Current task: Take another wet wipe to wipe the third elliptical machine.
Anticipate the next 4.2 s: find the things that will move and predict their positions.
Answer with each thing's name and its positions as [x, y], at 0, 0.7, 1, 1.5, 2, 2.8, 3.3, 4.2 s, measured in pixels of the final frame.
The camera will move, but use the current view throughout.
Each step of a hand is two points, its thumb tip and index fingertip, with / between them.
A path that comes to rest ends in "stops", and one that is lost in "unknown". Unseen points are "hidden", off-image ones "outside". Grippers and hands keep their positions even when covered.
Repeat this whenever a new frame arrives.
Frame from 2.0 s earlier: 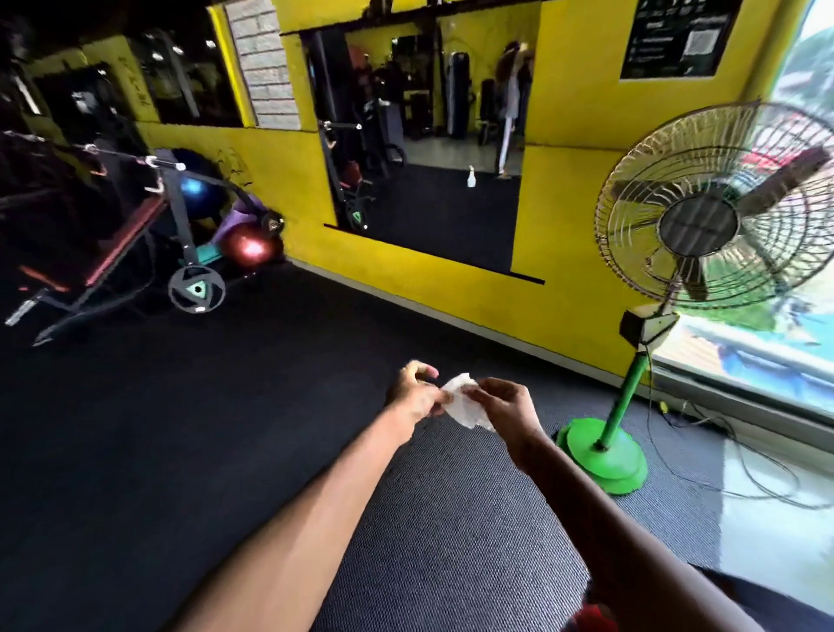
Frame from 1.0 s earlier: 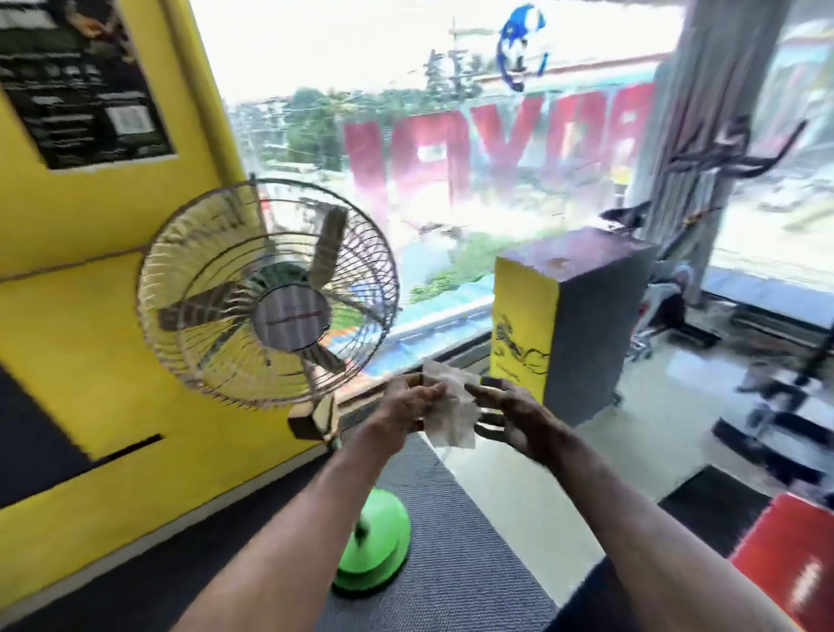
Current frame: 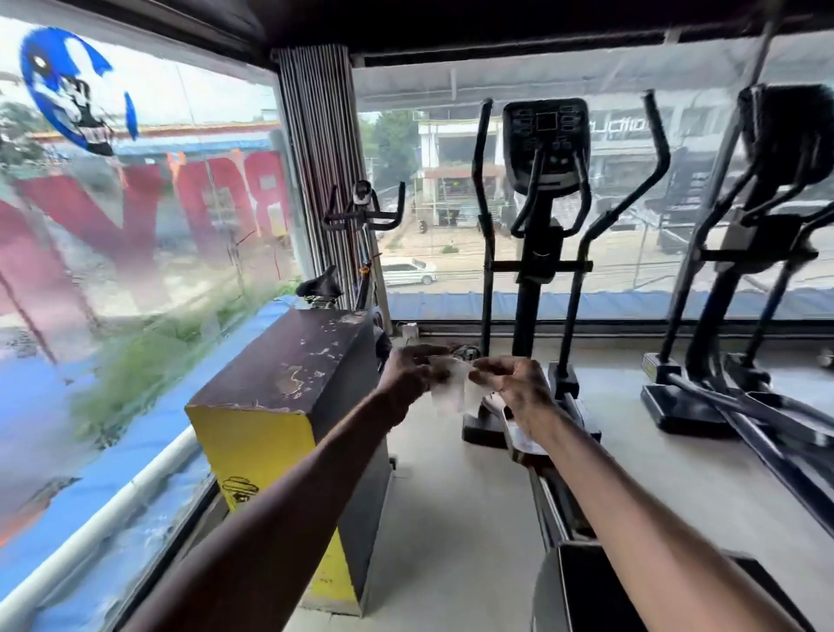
white wet wipe: [453, 386] [478, 239] [471, 196] [486, 143] [489, 111] [483, 106] stops
left hand: [443, 379]/[448, 354] [470, 225]/[467, 230] [472, 186]/[473, 189] [471, 149]/[474, 147] [480, 131]/[477, 129] [477, 131]/[479, 128] [477, 139]/[482, 140] [476, 142]/[481, 139]
right hand: [471, 375]/[475, 365] [487, 231]/[490, 229] [476, 184]/[475, 190] [488, 142]/[490, 139] [492, 110]/[494, 109] [484, 104]/[484, 105] [480, 114]/[478, 114] [478, 108]/[478, 107]

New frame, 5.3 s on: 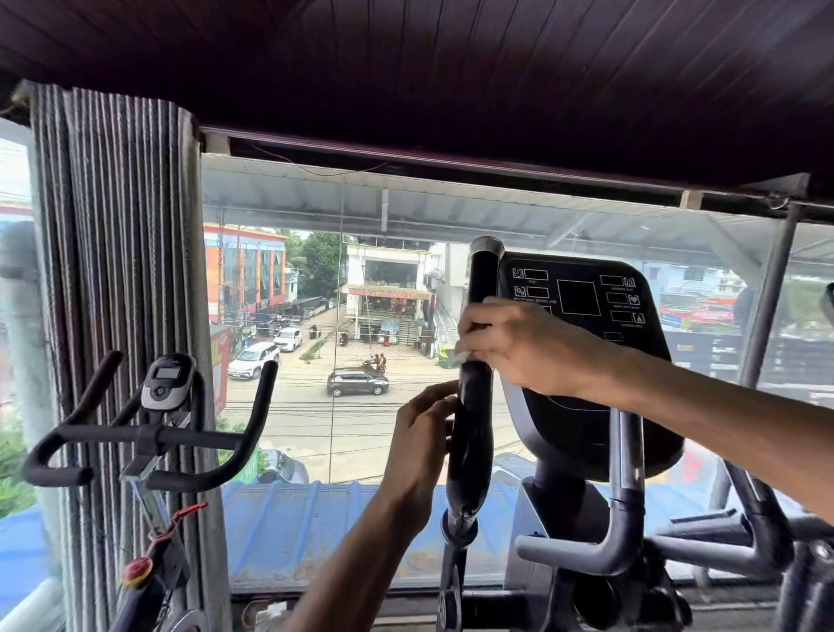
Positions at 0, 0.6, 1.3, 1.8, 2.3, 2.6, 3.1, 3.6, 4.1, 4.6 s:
white wet wipe: [460, 356] [458, 379] [467, 290] [478, 244] [490, 245] [499, 248] [469, 322] [458, 403] [456, 424] [449, 449]
left hand: [453, 403]/[481, 397] [446, 418]/[476, 409] [450, 402]/[473, 388] [453, 404]/[478, 392] [454, 404]/[474, 388] [455, 403]/[476, 387] [450, 412]/[474, 398] [433, 454]/[469, 447] [415, 429]/[459, 447] [417, 423]/[460, 445]
right hand: [473, 356]/[463, 358] [477, 400]/[460, 385] [483, 283]/[469, 285] [485, 245]/[477, 243] [504, 243]/[502, 239] [504, 258]/[497, 257] [495, 338]/[473, 327] [503, 422]/[468, 420] [496, 430]/[464, 424] [473, 476]/[456, 441]

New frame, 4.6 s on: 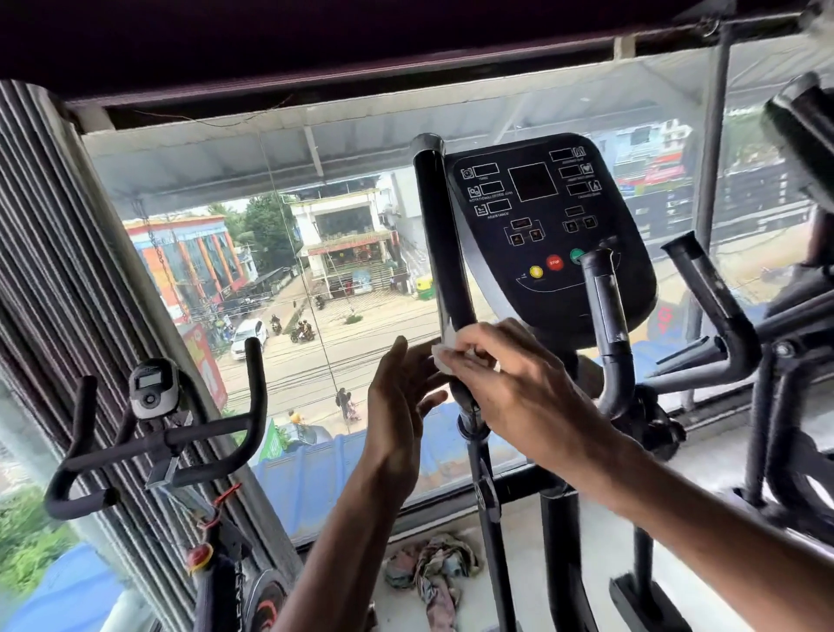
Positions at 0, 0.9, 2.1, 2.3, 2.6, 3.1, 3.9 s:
white wet wipe: [443, 357] [442, 349] [466, 417] [471, 421] [479, 430] [480, 431] [488, 408]
left hand: [406, 342]/[452, 350] [407, 341]/[453, 355] [425, 350]/[458, 354] [436, 360]/[462, 360] [458, 379]/[470, 368] [472, 390]/[466, 385] [468, 385]/[473, 388]
right hand: [472, 374]/[447, 347] [459, 368]/[443, 345] [478, 421]/[477, 422] [480, 423]/[478, 424] [484, 431]/[482, 429] [482, 437]/[481, 433] [485, 419]/[488, 417]

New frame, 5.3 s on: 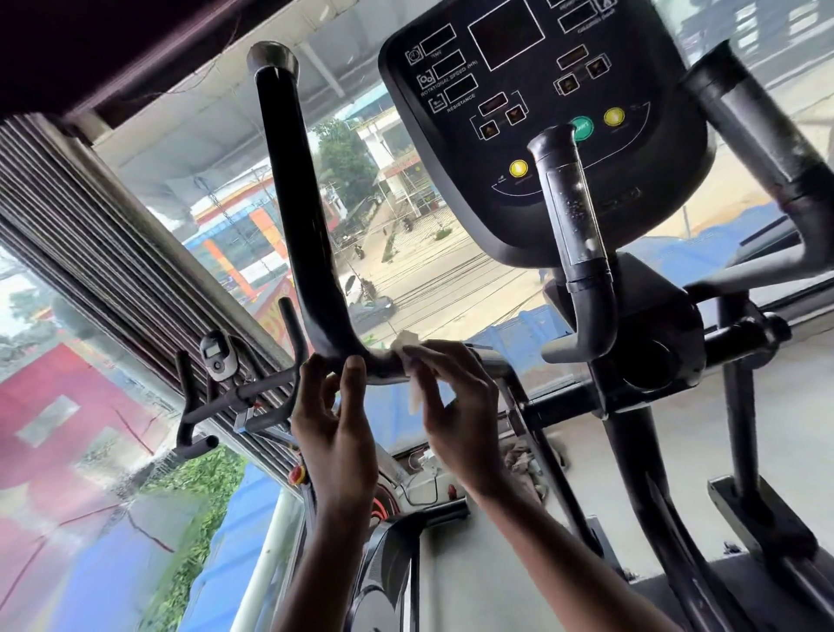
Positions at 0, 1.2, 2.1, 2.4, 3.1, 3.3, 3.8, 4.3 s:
white wet wipe: [408, 354] [381, 345] [359, 331] [363, 341] [317, 149] [315, 148] [264, 55] hidden
left hand: [356, 359]/[363, 361] [355, 361]/[363, 354] [349, 358]/[360, 348] [339, 345]/[328, 312] [308, 231]/[281, 197] [303, 222]/[284, 187] [291, 223]/[280, 190] [275, 268]/[286, 236]
right hand: [427, 363]/[416, 348] [405, 364]/[395, 342] [369, 324]/[355, 310] [353, 319]/[350, 309] [313, 131]/[312, 122] [319, 144]/[315, 131] [277, 71]/[270, 54] [255, 82]/[260, 97]

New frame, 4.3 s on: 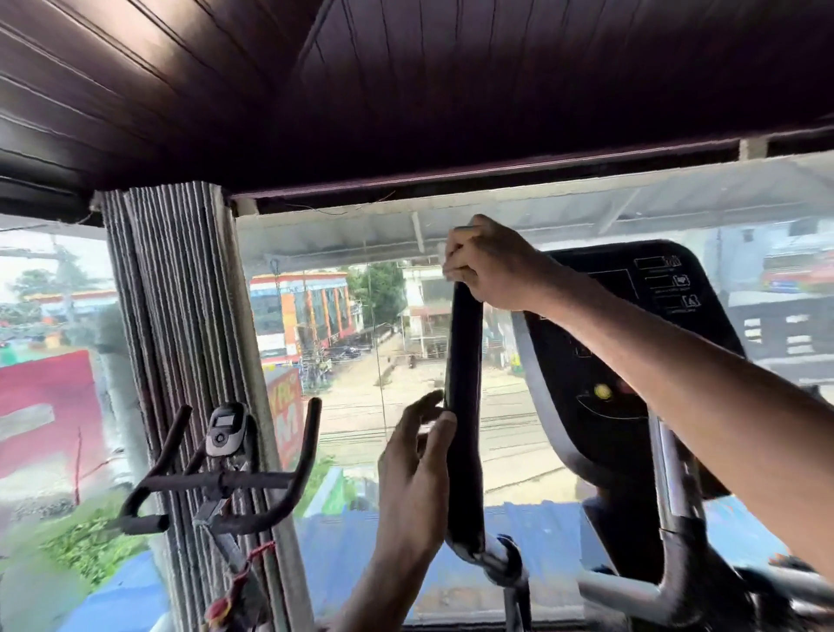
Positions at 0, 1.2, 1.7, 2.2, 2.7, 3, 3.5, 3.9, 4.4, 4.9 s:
white wet wipe: hidden [426, 395] [418, 484] [399, 516] [399, 436] [434, 474] [456, 499] [460, 505] [457, 532] [473, 536]
left hand: [445, 419]/[451, 391] [426, 524]/[444, 488] [427, 556]/[416, 491] [374, 505]/[376, 515] [378, 455]/[388, 434] [416, 548]/[433, 501] [435, 577]/[441, 528] [444, 572]/[447, 531] [446, 568]/[464, 534] [465, 583]/[472, 543]
right hand: [457, 267]/[452, 276] [433, 400]/[436, 408] [434, 506]/[429, 517] [414, 521]/[404, 489] [442, 420]/[438, 408] [458, 447]/[457, 430] [459, 481]/[473, 441] [451, 503]/[479, 455] [455, 534]/[479, 533] [474, 547]/[492, 550]

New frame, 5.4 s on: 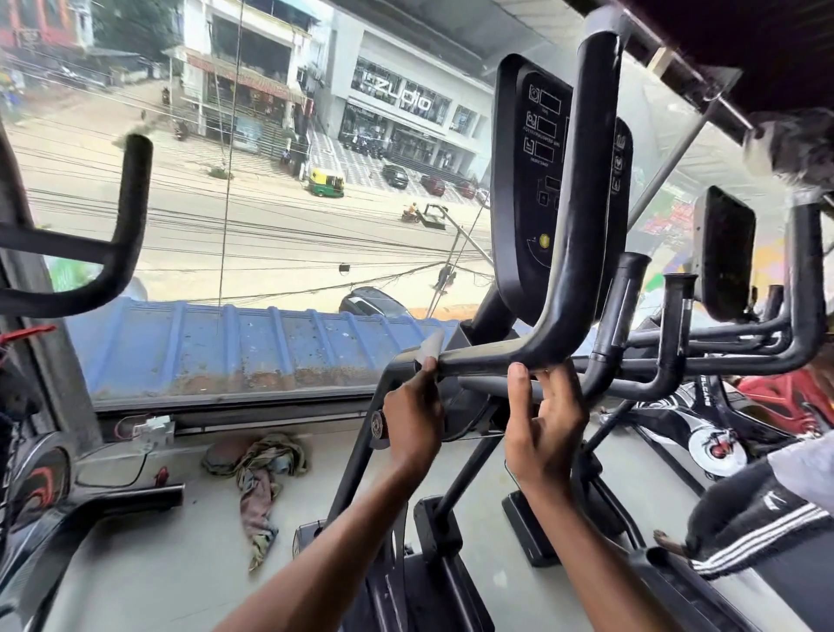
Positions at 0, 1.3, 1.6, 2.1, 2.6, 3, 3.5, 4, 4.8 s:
white wet wipe: [430, 347] [485, 331] [456, 339] [439, 345] [496, 331] [458, 396] [540, 517] [597, 580] [583, 507]
left hand: [426, 386]/[437, 346] [451, 367]/[464, 342] [428, 372]/[444, 347] [417, 381]/[432, 352] [455, 374]/[476, 348] [446, 406]/[462, 391] [525, 507]/[537, 510] [603, 552]/[594, 567] [584, 499]/[578, 487]
right hand: [523, 366]/[518, 363] [521, 364]/[514, 364] [519, 363]/[514, 367] [522, 363]/[515, 368] [521, 366]/[514, 366] [520, 393]/[511, 374] [548, 512]/[549, 513] [612, 575]/[617, 560] [593, 489]/[598, 489]

